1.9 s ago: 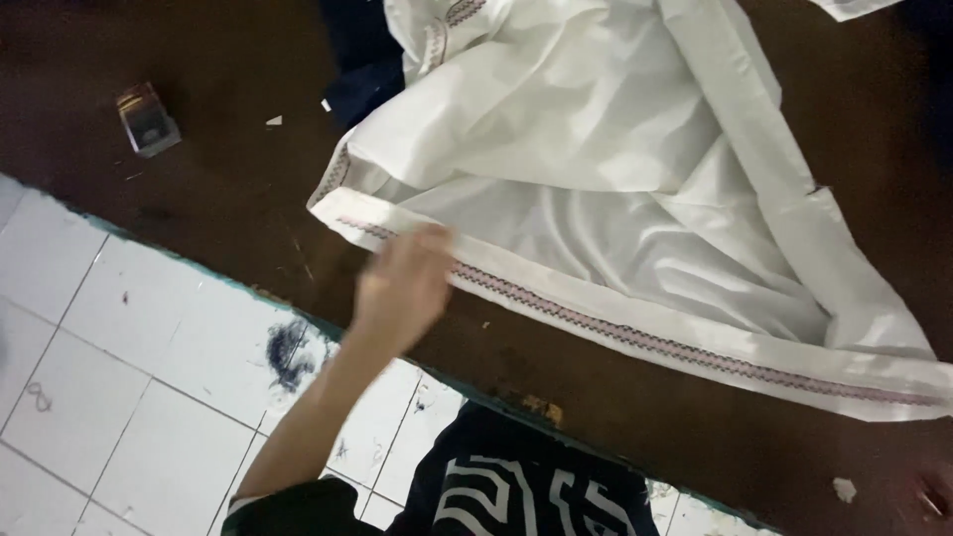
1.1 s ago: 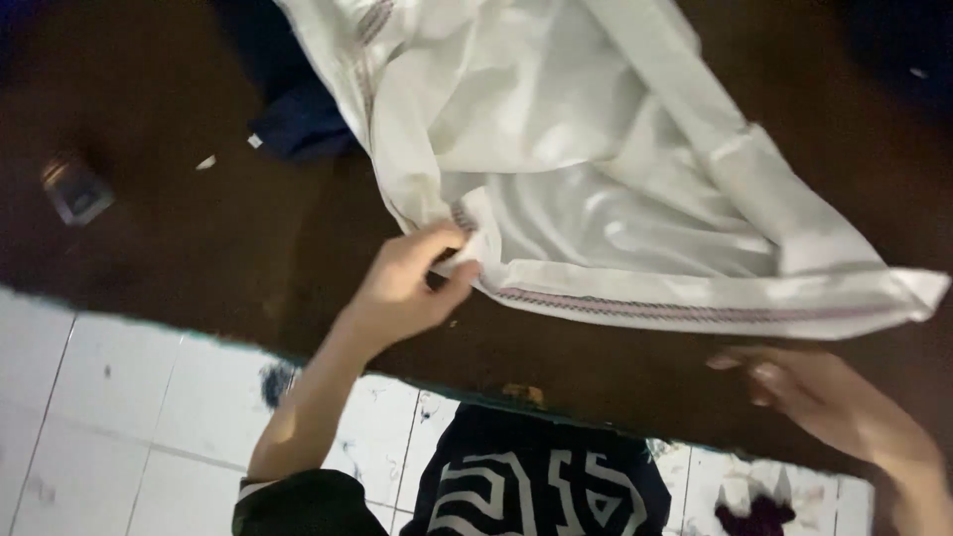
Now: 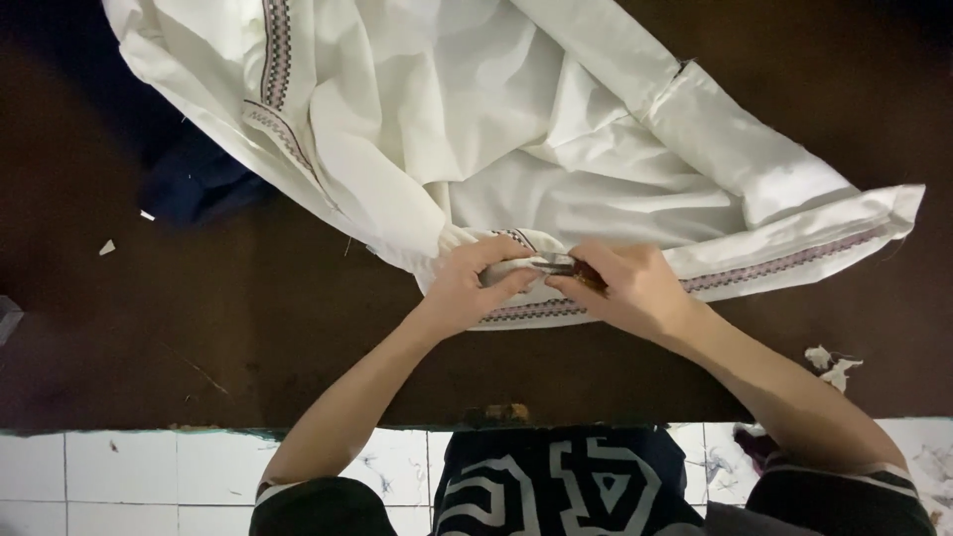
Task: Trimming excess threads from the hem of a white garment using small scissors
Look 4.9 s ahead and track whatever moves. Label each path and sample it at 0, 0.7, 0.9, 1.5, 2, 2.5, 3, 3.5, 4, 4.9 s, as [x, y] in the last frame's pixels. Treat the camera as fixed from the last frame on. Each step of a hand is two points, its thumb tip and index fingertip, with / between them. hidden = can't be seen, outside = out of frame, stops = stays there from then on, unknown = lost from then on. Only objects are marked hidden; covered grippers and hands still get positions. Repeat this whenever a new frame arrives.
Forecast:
small yellow-handled thread scissors: [566, 266] [570, 267] [571, 267] [583, 277] [581, 283] [588, 272] [607, 254] [617, 263] [590, 258] [579, 243]
left hand: [536, 275]/[539, 256] [541, 274]/[543, 264] [539, 274]/[542, 262] [531, 274]/[522, 287] [534, 280]/[530, 287] [533, 284]/[532, 292] [534, 282]/[533, 293] [530, 275]/[524, 275] [501, 233]/[509, 240] [516, 256]/[522, 262]
right hand: [556, 274]/[571, 265] [567, 270]/[584, 267] [565, 273]/[584, 265] [575, 291]/[588, 269] [576, 299]/[593, 281] [575, 278]/[589, 277] [583, 263]/[594, 263] [587, 278]/[580, 277] [565, 260]/[567, 231] [553, 245]/[563, 237]

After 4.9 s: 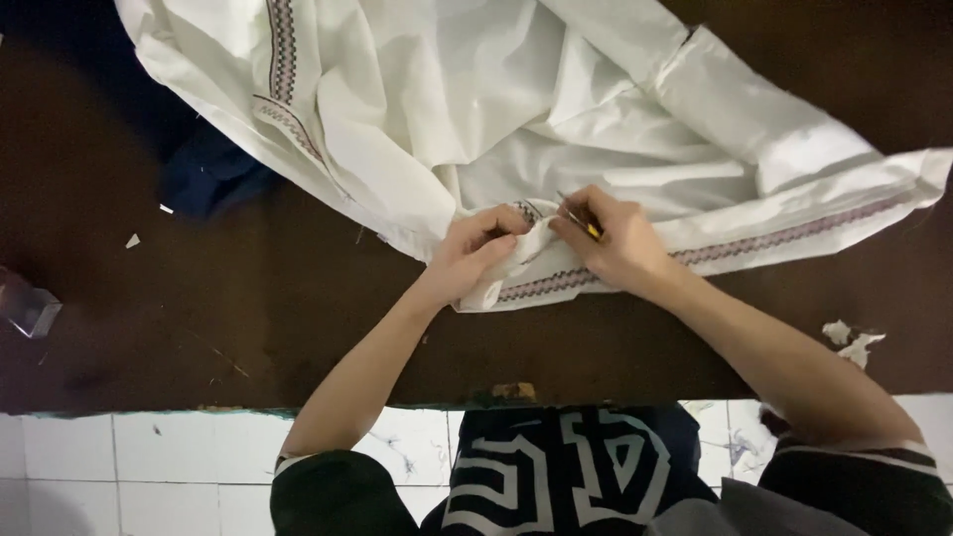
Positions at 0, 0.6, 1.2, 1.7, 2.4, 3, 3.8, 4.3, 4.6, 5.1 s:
white garment with embroidered trim: [509, 127] [510, 132] [504, 134] [505, 131] [506, 132] [504, 132] [524, 134] [528, 119] [523, 113] [487, 135]
small yellow-handled thread scissors: [582, 220] [545, 263] [539, 261] [541, 258] [535, 254] [547, 258] [753, 344] [743, 181] [559, 260] [678, 144]
left hand: [516, 235]/[523, 241] [512, 232]/[514, 242] [501, 242]/[510, 245] [505, 253]/[506, 243] [504, 249]/[508, 238] [507, 246]/[510, 233] [305, 240]/[305, 195] [275, 140]/[284, 112] [264, 138]/[282, 129] [296, 203]/[284, 223]
right hand: [556, 223]/[566, 214] [540, 272]/[549, 247] [532, 272]/[550, 252] [533, 272]/[551, 251] [532, 267]/[548, 252] [539, 277]/[546, 267] [736, 362]/[741, 322] [756, 184]/[765, 177] [567, 281]/[529, 236] [593, 255]/[583, 258]

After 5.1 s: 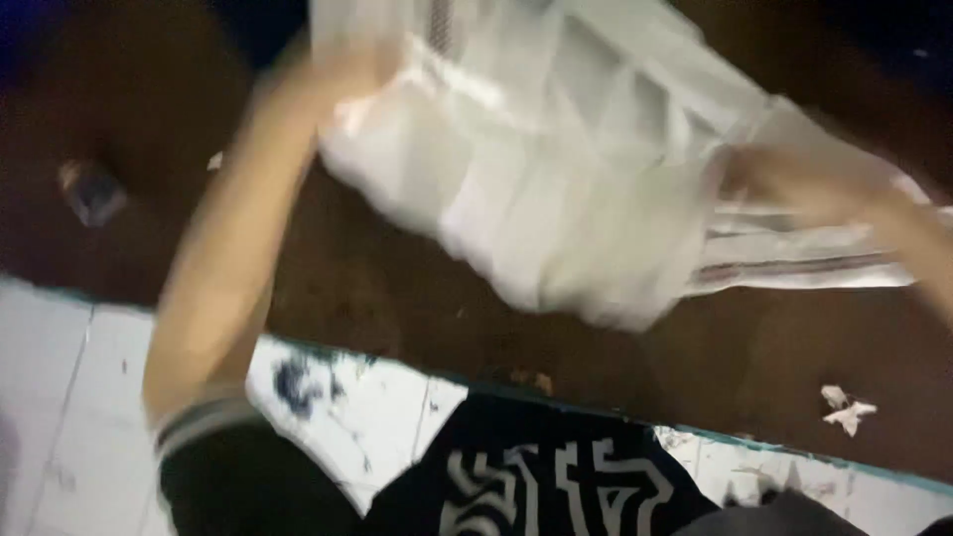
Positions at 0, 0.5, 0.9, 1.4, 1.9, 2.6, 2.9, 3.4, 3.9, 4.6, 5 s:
white garment with embroidered trim: [573, 149] [642, 24] [630, 91] [612, 93] [595, 95] [624, 102] [614, 118] [605, 128] stops
small yellow-handled thread scissors: [743, 193] [882, 112] [801, 246] [693, 199] [700, 236] [789, 208] [792, 194] [571, 245] [559, 244] [591, 213] [586, 221]
right hand: [633, 281]/[621, 282] [908, 123]/[906, 105] [779, 259]/[765, 230] [670, 207]/[670, 208] [703, 254]/[704, 233] [764, 205]/[764, 206] [766, 195]/[789, 197] [558, 258]/[568, 244] [552, 251]/[564, 252] [573, 217]/[576, 231] [566, 222]/[573, 235]

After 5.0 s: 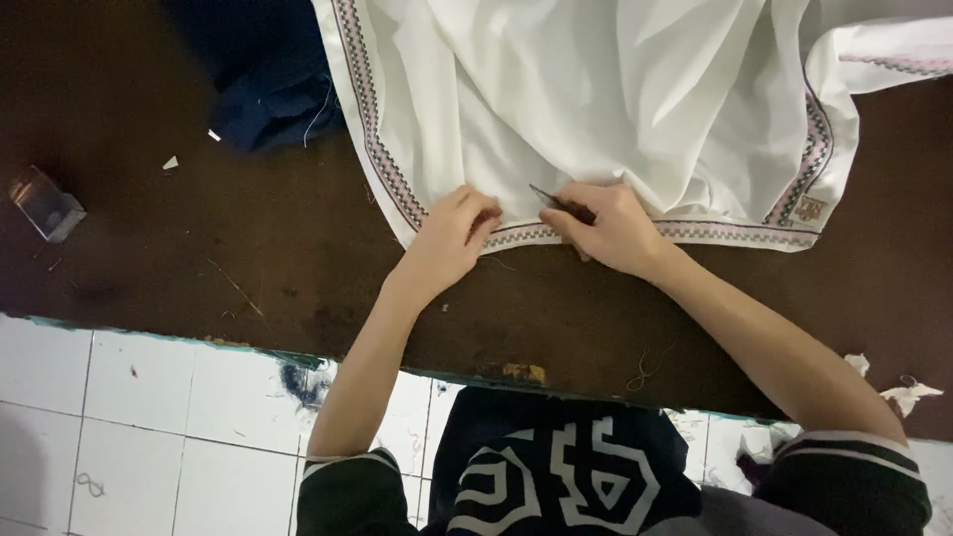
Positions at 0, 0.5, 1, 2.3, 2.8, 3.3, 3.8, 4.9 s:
white garment with embroidered trim: [581, 101] [581, 99] [581, 102] [591, 111] [589, 116] [587, 117] [592, 123] [575, 116]
small yellow-handled thread scissors: [567, 207] [572, 204] [535, 234] [623, 226] [615, 234] [510, 240] [545, 217] [453, 250]
left hand: [496, 222]/[499, 216] [504, 225]/[505, 221] [502, 223]/[502, 221] [514, 299]/[502, 257] [494, 255]/[492, 252] [455, 248]/[455, 251] [609, 450]/[617, 435] [413, 241]/[410, 235]
right hand: [546, 210]/[554, 223] [552, 210]/[555, 195] [524, 247]/[540, 236] [598, 231]/[603, 215] [587, 235]/[591, 213] [508, 254]/[521, 231] [524, 233]/[541, 210] [452, 266]/[465, 244]

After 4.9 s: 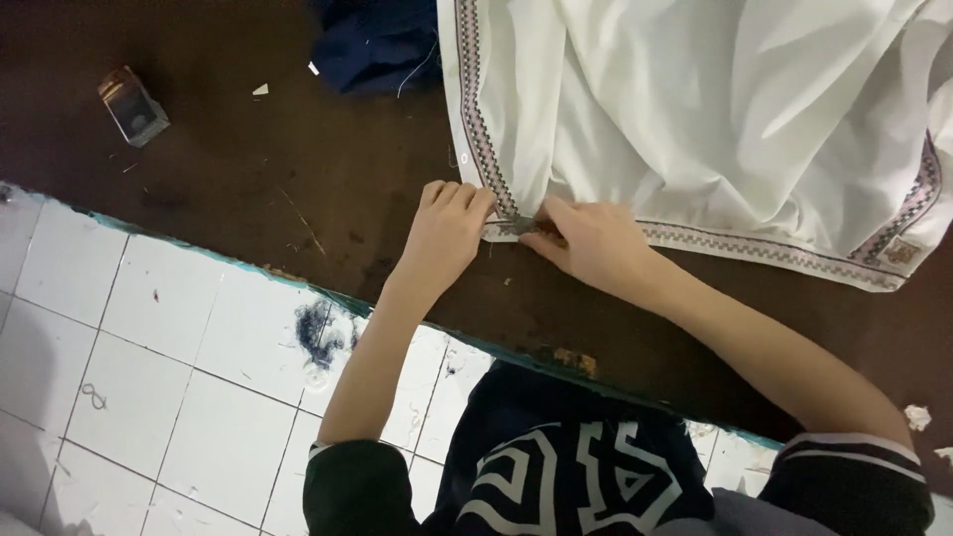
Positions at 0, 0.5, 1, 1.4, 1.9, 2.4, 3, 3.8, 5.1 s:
white garment with embroidered trim: [692, 112] [686, 117] [687, 121] [690, 115] [692, 116] [695, 113] [694, 115] [704, 128] [711, 114]
small yellow-handled thread scissors: [533, 225] [531, 224] [522, 240] [554, 196] [571, 160] [565, 169] [538, 226] [777, 225] [743, 285]
left hand: [491, 210]/[490, 204] [547, 302]/[542, 300] [495, 260]/[485, 258] [454, 239]/[460, 241] [453, 201]/[457, 203] [497, 181]/[499, 181] [495, 200]/[496, 205] [766, 526]/[807, 449] [636, 217]/[630, 215]
right hand: [530, 240]/[545, 222] [530, 241]/[543, 219] [528, 251]/[534, 218] [542, 212]/[538, 210] [556, 180]/[570, 204] [551, 185]/[562, 206] [542, 244]/[554, 218] [764, 232]/[799, 212] [735, 294]/[745, 257]

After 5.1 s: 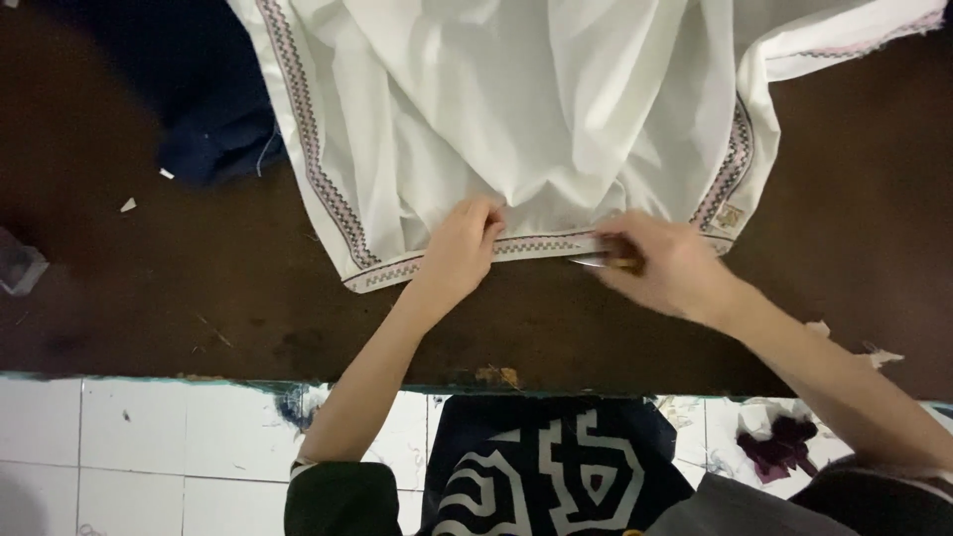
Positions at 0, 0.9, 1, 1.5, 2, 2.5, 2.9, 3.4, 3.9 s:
small yellow-handled thread scissors: [612, 262] [577, 222] [574, 224] [572, 225] [534, 245] [570, 239] stops
left hand: [504, 225]/[500, 224] [514, 241]/[511, 231] [515, 237]/[511, 232] [498, 225]/[492, 233] [502, 228]/[493, 232] [563, 324]/[554, 315] [468, 264]/[484, 233] [491, 253]/[493, 254] [482, 243]/[474, 249]
right hand: [609, 272]/[604, 236] [562, 234]/[565, 218] [561, 236]/[564, 219] [560, 243]/[562, 219] [530, 263]/[542, 249] [558, 262]/[561, 223] [569, 250]/[567, 231] [570, 251]/[568, 229] [562, 254]/[566, 229]

